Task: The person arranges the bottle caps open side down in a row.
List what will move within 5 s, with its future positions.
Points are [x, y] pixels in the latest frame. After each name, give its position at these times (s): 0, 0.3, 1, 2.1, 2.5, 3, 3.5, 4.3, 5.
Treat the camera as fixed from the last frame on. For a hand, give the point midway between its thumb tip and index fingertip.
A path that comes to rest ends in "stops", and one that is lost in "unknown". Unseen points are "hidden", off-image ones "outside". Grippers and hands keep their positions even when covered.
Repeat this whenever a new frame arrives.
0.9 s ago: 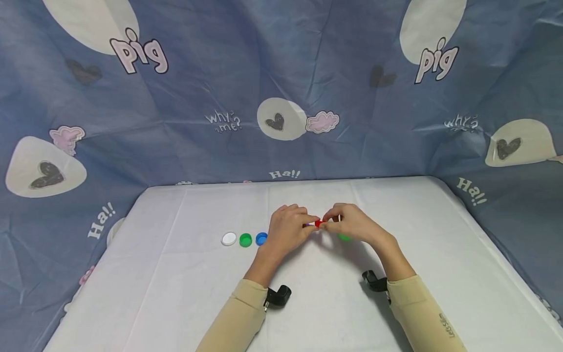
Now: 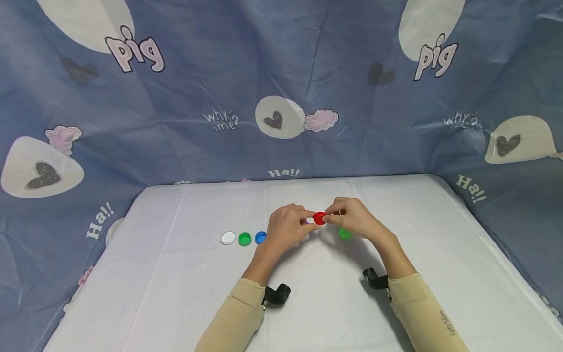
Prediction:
red bottle cap: [319, 218] [320, 219] [320, 217] [331, 228] [331, 231] stops
left hand: [313, 222] [315, 218] [316, 218] [325, 230] [325, 233] [322, 231] [305, 222] stops
right hand: [318, 220] [318, 220] [321, 218] [328, 231] [327, 234] [326, 233] [319, 229] [307, 229] [305, 222]

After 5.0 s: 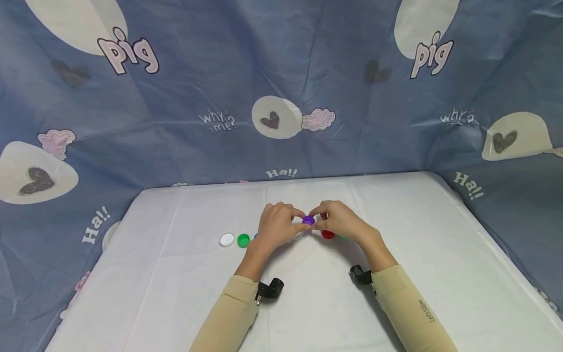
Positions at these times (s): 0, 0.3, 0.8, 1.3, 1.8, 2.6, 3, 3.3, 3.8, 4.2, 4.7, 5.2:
left hand: [302, 221] [303, 222] [303, 217] [301, 216] [301, 215] [305, 216] [304, 215] [303, 214] [303, 220] [305, 224] [307, 231] [307, 233]
right hand: [304, 222] [305, 223] [308, 220] [307, 217] [306, 216] [310, 218] [307, 214] [305, 215] [307, 220] [308, 224] [310, 232] [310, 233]

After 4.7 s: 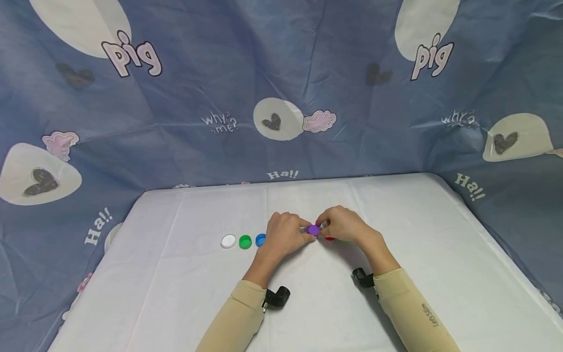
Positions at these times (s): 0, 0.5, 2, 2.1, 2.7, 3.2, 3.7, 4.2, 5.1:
white bottle cap: hidden hidden [294, 235] [294, 234] [296, 229] [297, 224] [295, 223] [293, 217] [296, 219]
left hand: [308, 232] [308, 234] [288, 235] [288, 236] [289, 229] [287, 224] [285, 221] [284, 220] [289, 219]
right hand: [311, 233] [311, 234] [293, 234] [293, 234] [293, 229] [293, 226] [292, 226] [293, 219] [296, 221]

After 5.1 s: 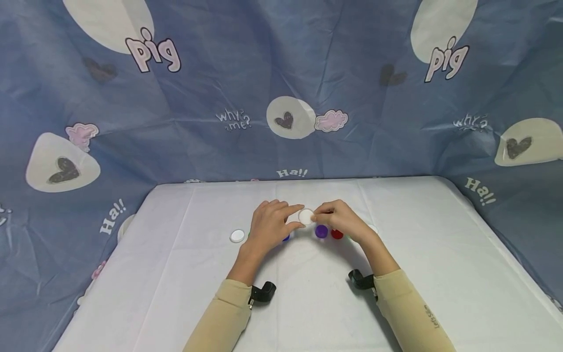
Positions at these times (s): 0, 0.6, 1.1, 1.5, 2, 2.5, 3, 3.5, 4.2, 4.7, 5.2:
white bottle cap: [306, 216] [306, 218] [304, 216] [303, 217] [304, 220] [303, 223] [306, 229] [305, 230] stops
left hand: [298, 216] [299, 218] [297, 218] [297, 219] [297, 222] [297, 225] [300, 230] [298, 232] [298, 231] [291, 228] [278, 233]
right hand: [305, 219] [307, 221] [303, 217] [302, 219] [302, 221] [302, 224] [304, 229] [305, 232] [304, 231] [300, 229] [289, 232]

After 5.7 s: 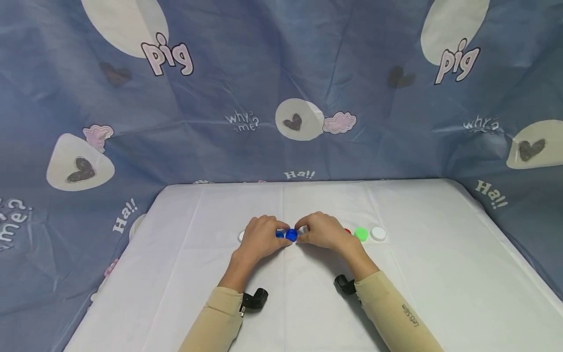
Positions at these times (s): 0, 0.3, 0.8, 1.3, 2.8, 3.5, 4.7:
dark blue bottle cap: [291, 235] [291, 235] [292, 228] [295, 225] [293, 221] stops
left hand: [285, 236] [285, 236] [286, 230] [286, 227] stops
right hand: [289, 235] [289, 236] [288, 229] [290, 227] stops

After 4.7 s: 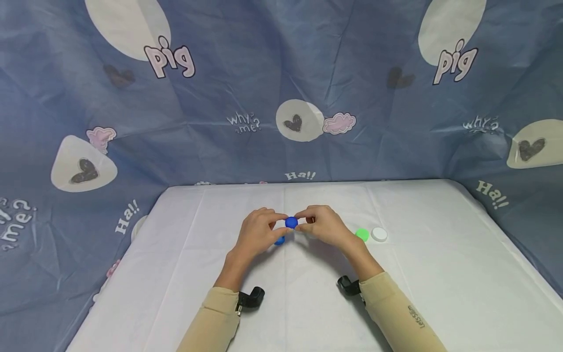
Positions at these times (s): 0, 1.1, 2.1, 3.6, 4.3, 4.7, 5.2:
dark blue bottle cap: [291, 222] [294, 228] [296, 233] [293, 233] [293, 233] hidden hidden
left hand: [284, 224] [288, 230] [290, 235] [284, 234] [270, 237] stops
right hand: [288, 224] [292, 229] [293, 235] [287, 232] [275, 235] stops

